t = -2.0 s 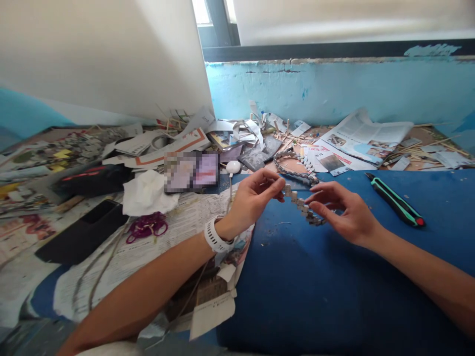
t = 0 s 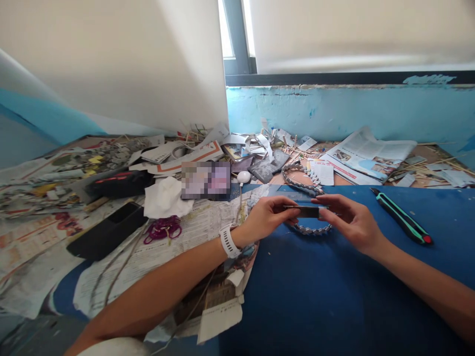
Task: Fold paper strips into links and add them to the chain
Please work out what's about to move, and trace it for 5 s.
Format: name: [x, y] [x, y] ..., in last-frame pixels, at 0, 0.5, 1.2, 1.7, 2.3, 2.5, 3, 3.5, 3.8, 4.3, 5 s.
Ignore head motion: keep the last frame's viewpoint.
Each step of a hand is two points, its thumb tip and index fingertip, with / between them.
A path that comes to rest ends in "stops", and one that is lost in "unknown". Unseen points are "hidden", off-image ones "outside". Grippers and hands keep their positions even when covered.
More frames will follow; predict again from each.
printed paper strip: [309, 212] [307, 213] [309, 210] [313, 214] [311, 214] [310, 214] [316, 215] [315, 222] [313, 240] [314, 237] [312, 222]
left hand: [301, 213]/[300, 210] [301, 210]/[301, 208] [302, 216]/[299, 211] [305, 228]/[311, 217] [306, 221]/[307, 214] [306, 220]/[302, 211] [310, 229]/[310, 221] [314, 241]/[317, 232] [310, 241]/[324, 234] [313, 248]/[320, 244] [313, 234]/[310, 230]
right hand: [323, 214]/[316, 204] [317, 230]/[311, 210] [321, 217]/[318, 213] [320, 215]/[322, 210] [318, 222]/[318, 219] [317, 220]/[321, 215] [315, 222]/[322, 202] [320, 216]/[324, 201] [318, 223]/[321, 202] [319, 225]/[326, 221] [318, 222]/[317, 220]

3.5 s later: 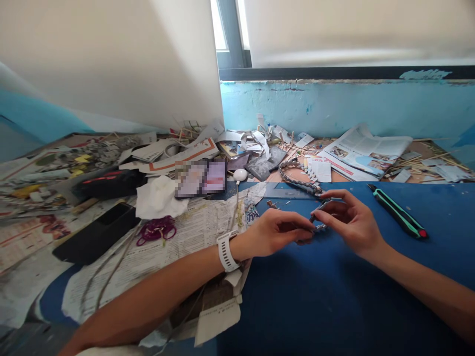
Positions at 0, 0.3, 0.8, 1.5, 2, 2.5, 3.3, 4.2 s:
printed paper strip: [312, 219] [311, 237] [312, 233] [309, 219] [313, 219] [309, 215] [306, 216] [303, 223]
left hand: [311, 238]/[314, 228] [307, 238]/[322, 230] [311, 244]/[318, 240] [311, 230]/[308, 227] [313, 229]/[309, 220] [309, 224]/[305, 226] [307, 228]/[308, 214] [307, 221]/[302, 216]
right hand: [318, 212]/[322, 197] [316, 219]/[319, 198] [316, 221]/[324, 218] [316, 218]/[315, 217] [318, 218]/[329, 218] [314, 218]/[322, 212] [312, 230]/[308, 226] [312, 236]/[303, 233]

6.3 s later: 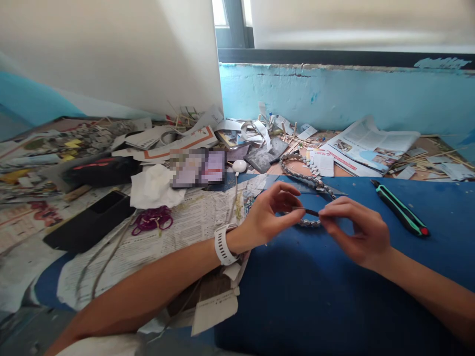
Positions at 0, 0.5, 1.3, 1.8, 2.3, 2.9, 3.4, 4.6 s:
left hand: [308, 216]/[300, 199] [306, 214]/[300, 202] [308, 220]/[304, 213] [313, 227]/[317, 222] [314, 226]/[314, 217] [313, 224]/[315, 215] [308, 213]/[309, 214] [311, 218]/[310, 211]
right hand: [323, 223]/[318, 216] [315, 225]/[308, 222] [312, 221]/[312, 216] [318, 216]/[316, 213] [318, 222]/[315, 219] [317, 219]/[313, 214] [317, 219]/[312, 214] [316, 219]/[309, 214]

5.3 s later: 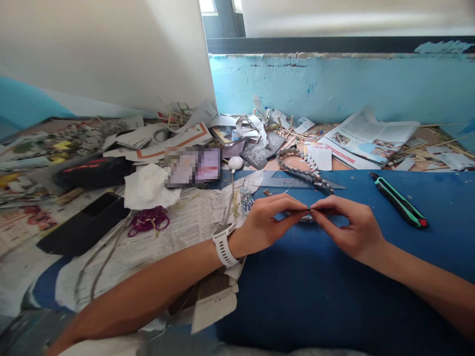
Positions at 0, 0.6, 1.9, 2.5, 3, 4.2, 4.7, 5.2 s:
printed paper strip: [310, 209] [310, 214] [310, 211] [308, 213] [279, 186] [302, 201] [302, 209] [307, 211]
left hand: [305, 219]/[311, 211] [312, 228]/[313, 209] [307, 221]/[311, 215] [309, 219]/[306, 215] [284, 184]/[284, 185] [300, 206]/[303, 202] [305, 213]/[303, 211] [294, 217]/[302, 214]
right hand: [315, 212]/[312, 210] [316, 215]/[312, 213] [317, 218]/[309, 213] [318, 218]/[309, 214] [312, 221]/[298, 205] [312, 209]/[312, 201] [312, 216]/[306, 211] [311, 215]/[308, 215]

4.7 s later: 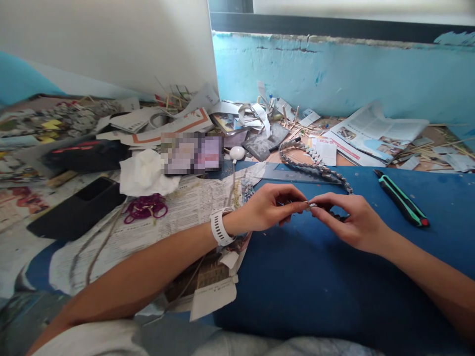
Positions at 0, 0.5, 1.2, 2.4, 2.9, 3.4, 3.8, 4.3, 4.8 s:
left hand: [310, 207]/[306, 206] [296, 211]/[305, 208] [303, 216]/[298, 217] [302, 210]/[297, 215] [300, 209]/[297, 214] [302, 212]/[297, 215] [300, 207]/[308, 202] [300, 218]/[308, 213] [295, 214]/[308, 219]
right hand: [315, 210]/[309, 205] [314, 210]/[311, 210] [313, 216]/[308, 214] [309, 214]/[303, 213] [311, 212]/[305, 205] [312, 214]/[306, 208] [318, 210]/[312, 201] [319, 215]/[312, 205] [322, 220]/[312, 205]

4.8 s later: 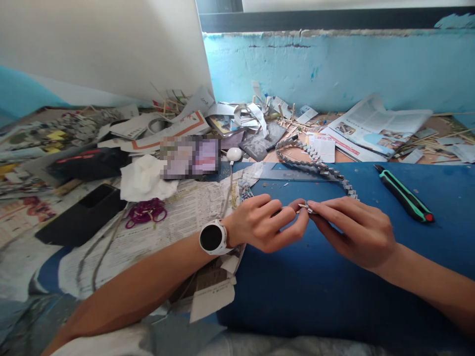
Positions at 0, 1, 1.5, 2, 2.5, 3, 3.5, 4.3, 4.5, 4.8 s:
printed paper strip: [305, 207] hidden hidden [305, 203] [312, 189] [307, 208] [308, 217] stops
left hand: [291, 214]/[304, 219] [297, 210]/[292, 216] [299, 211]/[294, 216] [297, 208]/[299, 204] [294, 190]/[292, 188] [311, 218]/[311, 208] [309, 225]/[308, 216] stops
right hand: [319, 219]/[306, 205] [309, 220]/[301, 210] [308, 218]/[303, 214] [310, 210]/[307, 207] [318, 192]/[317, 195] [314, 212]/[312, 214] [314, 217]/[311, 222] stops

